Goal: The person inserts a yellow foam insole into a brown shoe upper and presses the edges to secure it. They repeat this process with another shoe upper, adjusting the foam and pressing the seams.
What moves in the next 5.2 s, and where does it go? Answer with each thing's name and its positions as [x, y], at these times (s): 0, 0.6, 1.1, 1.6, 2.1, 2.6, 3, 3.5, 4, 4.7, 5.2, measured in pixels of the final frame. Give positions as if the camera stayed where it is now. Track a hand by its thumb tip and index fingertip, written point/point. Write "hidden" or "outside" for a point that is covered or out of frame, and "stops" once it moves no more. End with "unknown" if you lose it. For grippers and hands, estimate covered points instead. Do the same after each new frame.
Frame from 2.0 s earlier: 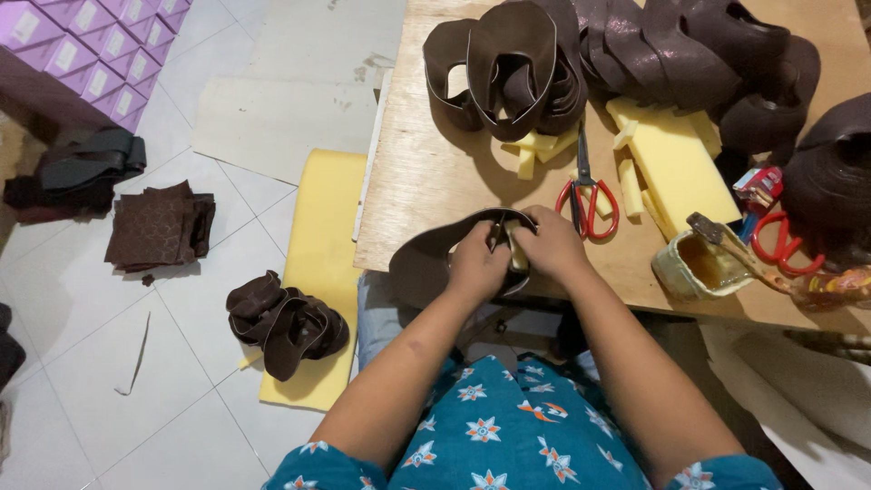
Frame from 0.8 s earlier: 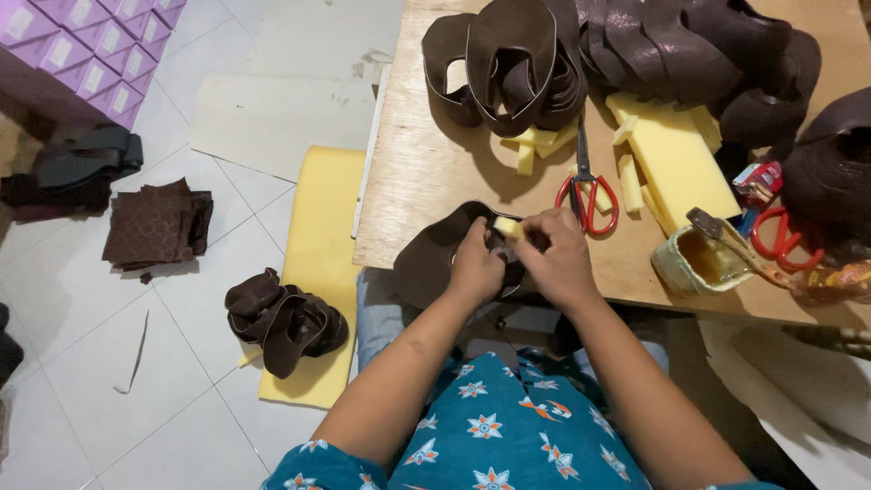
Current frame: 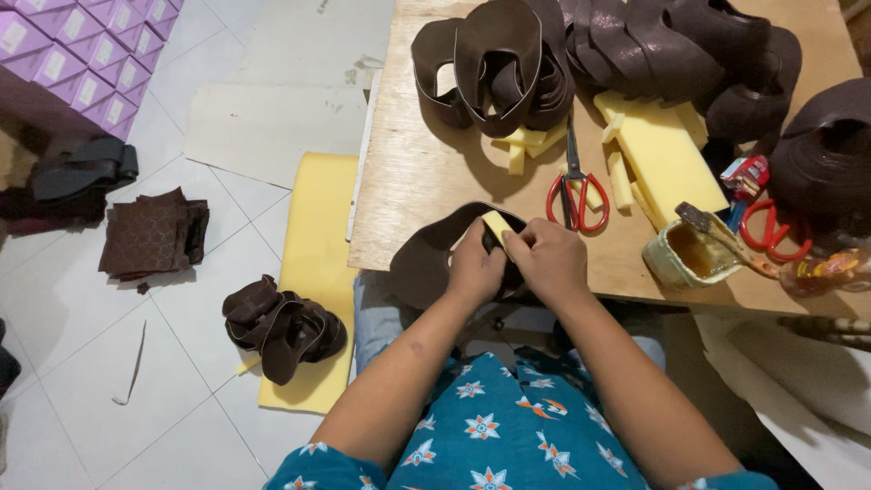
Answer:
small yellow foam strip: [498, 227] [508, 230] [507, 243] [509, 240] [515, 262] [506, 233] [510, 241] [510, 240] [509, 239] hidden hidden
left hand: [500, 246]/[487, 215] [501, 237]/[494, 236] [497, 244]/[489, 238] [495, 244]/[489, 241] [507, 255]/[501, 251] [506, 238]/[494, 238] [503, 255]/[490, 246] [506, 259]/[499, 249] [509, 257]/[496, 239] [498, 236]/[490, 238] [499, 241]/[496, 245]
right hand: [508, 235]/[524, 245] [515, 242]/[525, 231] [520, 237]/[528, 236] [512, 246]/[522, 243] [519, 237]/[526, 238] [515, 249]/[523, 246] [515, 243]/[522, 245] [523, 247]/[533, 245] [513, 240]/[518, 226] [510, 246]/[514, 238] [514, 243]/[525, 229]

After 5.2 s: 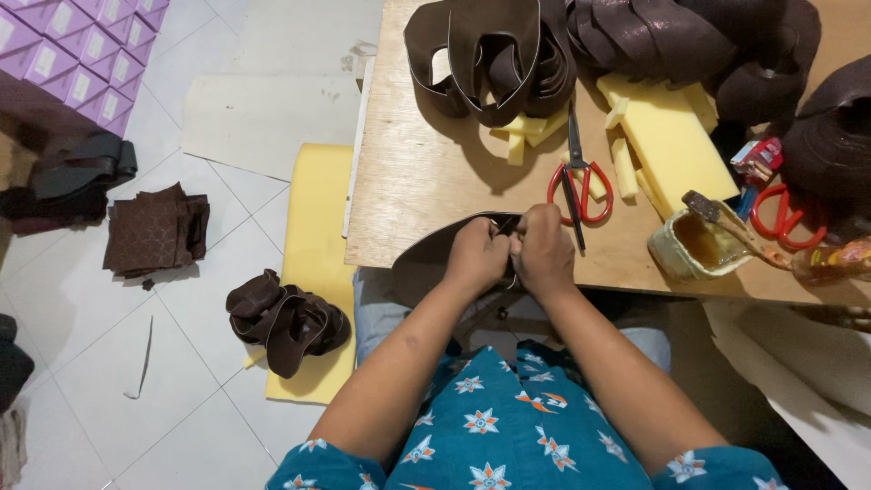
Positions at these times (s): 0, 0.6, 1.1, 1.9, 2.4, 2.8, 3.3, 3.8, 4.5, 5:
brown leather shoe upper: [441, 257] [439, 252] [438, 254] [438, 267] [440, 267] [446, 261] [499, 287] [489, 293] [488, 298] [487, 301]
small yellow foam strip: hidden [513, 244] [513, 251] [513, 244] hidden hidden hidden hidden [530, 251] [526, 255]
thin black stick tool: [573, 212] [573, 212] [573, 212] [573, 212] [573, 212] [573, 212] hidden hidden hidden [569, 182]
left hand: [500, 234]/[497, 238] [494, 217]/[487, 229] [495, 244]/[494, 235] [503, 233]/[499, 244] [512, 233]/[516, 232] [520, 269]/[521, 246] [494, 219]/[505, 169] [476, 245]/[490, 230] [494, 260]/[490, 238] [496, 262]/[493, 240]
right hand: [515, 235]/[526, 221] [515, 237]/[528, 216] [519, 235]/[527, 217] [521, 230]/[524, 226] [526, 224]/[524, 217] [518, 229]/[523, 218] [538, 220]/[528, 209] [518, 236]/[507, 219] [552, 196]/[569, 185] [572, 176]/[578, 173]

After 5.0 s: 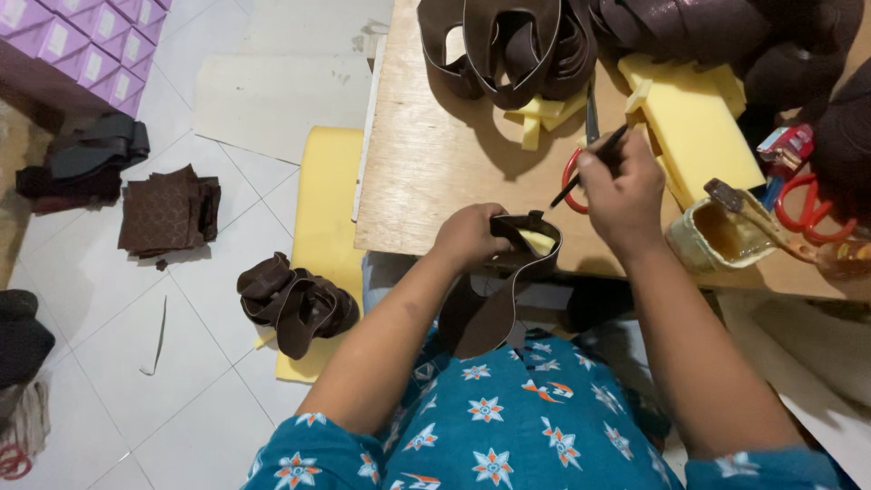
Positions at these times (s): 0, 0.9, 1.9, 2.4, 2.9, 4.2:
thin black stick tool: [589, 166] [530, 220] [578, 211] [565, 212] [567, 215] [543, 192]
left hand: [507, 250]/[505, 227] [531, 244]/[509, 229] [531, 242]/[509, 228] [528, 244]/[506, 229] [528, 244]/[509, 231] [517, 240]/[508, 220]
right hand: [589, 162]/[596, 159] [541, 233]/[546, 224] [591, 183]/[579, 186] [555, 207]/[559, 206] [552, 216]/[554, 213] [523, 199]/[531, 203]

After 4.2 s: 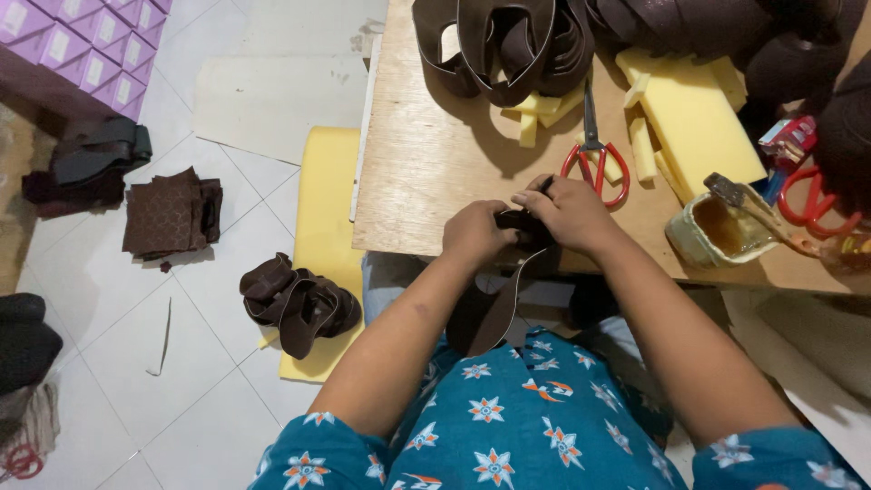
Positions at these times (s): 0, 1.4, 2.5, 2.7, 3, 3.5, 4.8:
brown leather shoe upper: [498, 286] [501, 285] [527, 277] [525, 279] [519, 277] [505, 277] [511, 275]
thin black stick tool: [540, 191] hidden [596, 223] [596, 223] [596, 223] hidden [539, 202]
left hand: [516, 238]/[507, 219] [505, 232]/[493, 228] [486, 213]/[490, 199] [483, 216]/[488, 202] [484, 213]/[487, 193] [494, 224]/[516, 203] [496, 227]/[509, 222]
right hand: [521, 197]/[530, 201] [543, 241]/[547, 217] [546, 218]/[529, 195] [532, 221]/[521, 205] [521, 227]/[520, 209] [538, 229]/[523, 211] [528, 202]/[539, 199]

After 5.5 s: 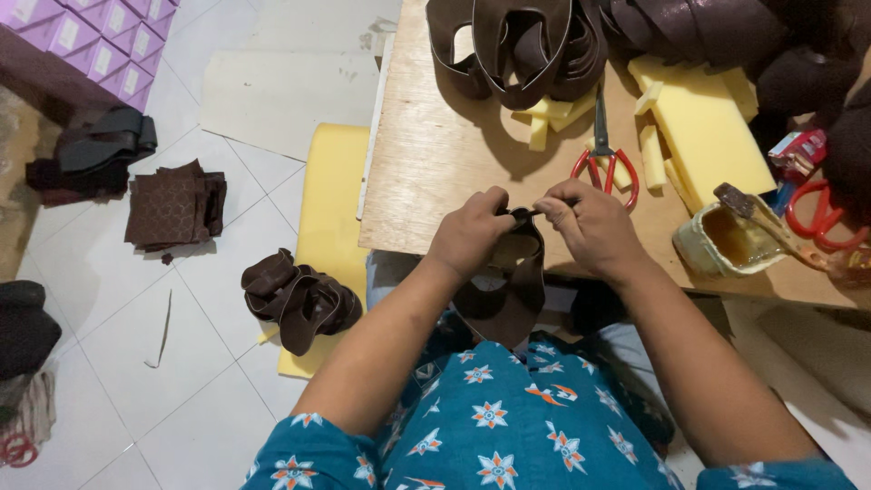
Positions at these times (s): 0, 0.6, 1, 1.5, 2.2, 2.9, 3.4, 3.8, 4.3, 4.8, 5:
thin black stick tool: [547, 208] [548, 217] [556, 216] [563, 228] [560, 224] [554, 210] [553, 202] [569, 211] [589, 223] [609, 236] [609, 236]
left hand: [501, 233]/[509, 227] [510, 243]/[518, 229] [504, 235]/[516, 224] [504, 232]/[513, 222] [503, 234]/[513, 224] [505, 233]/[517, 219] [507, 215]/[502, 189] [506, 210]/[509, 187] [519, 220]/[509, 192] [520, 227]/[516, 208] [512, 220]/[518, 207]
right hand: [545, 205]/[549, 206] [538, 221]/[553, 220] [554, 210]/[557, 213] [572, 227]/[568, 232] [544, 222]/[551, 222] [537, 209]/[544, 210] [539, 203]/[548, 205] [549, 189]/[551, 168] [531, 229]/[539, 213] [539, 228]/[535, 217] [540, 239]/[535, 227]

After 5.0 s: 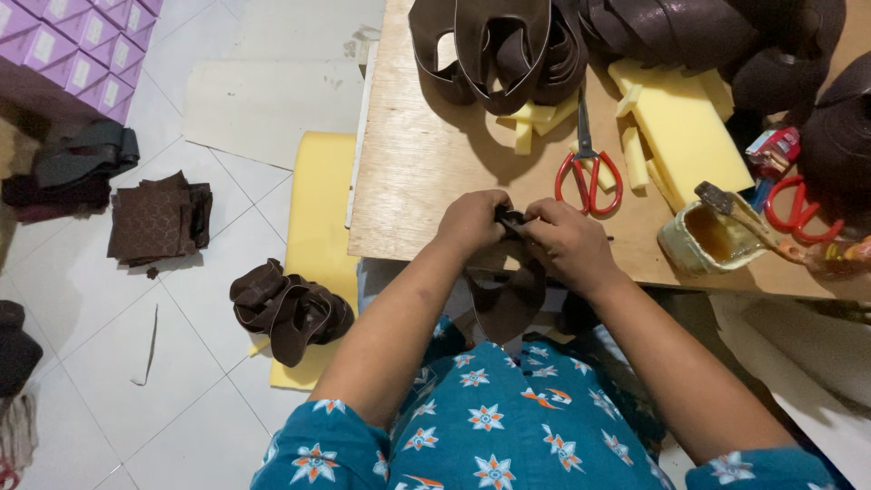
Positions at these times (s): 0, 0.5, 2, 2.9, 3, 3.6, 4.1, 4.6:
thin black stick tool: [596, 235] hidden [545, 218] [549, 216] [554, 213] [574, 226] [598, 242] [598, 242]
right hand: [529, 242]/[524, 230] [535, 233]/[533, 216] [531, 225]/[539, 220] [537, 221]/[550, 222] [537, 214]/[549, 217] [531, 196]/[539, 176] [535, 235]/[547, 227] [522, 235]/[527, 220]

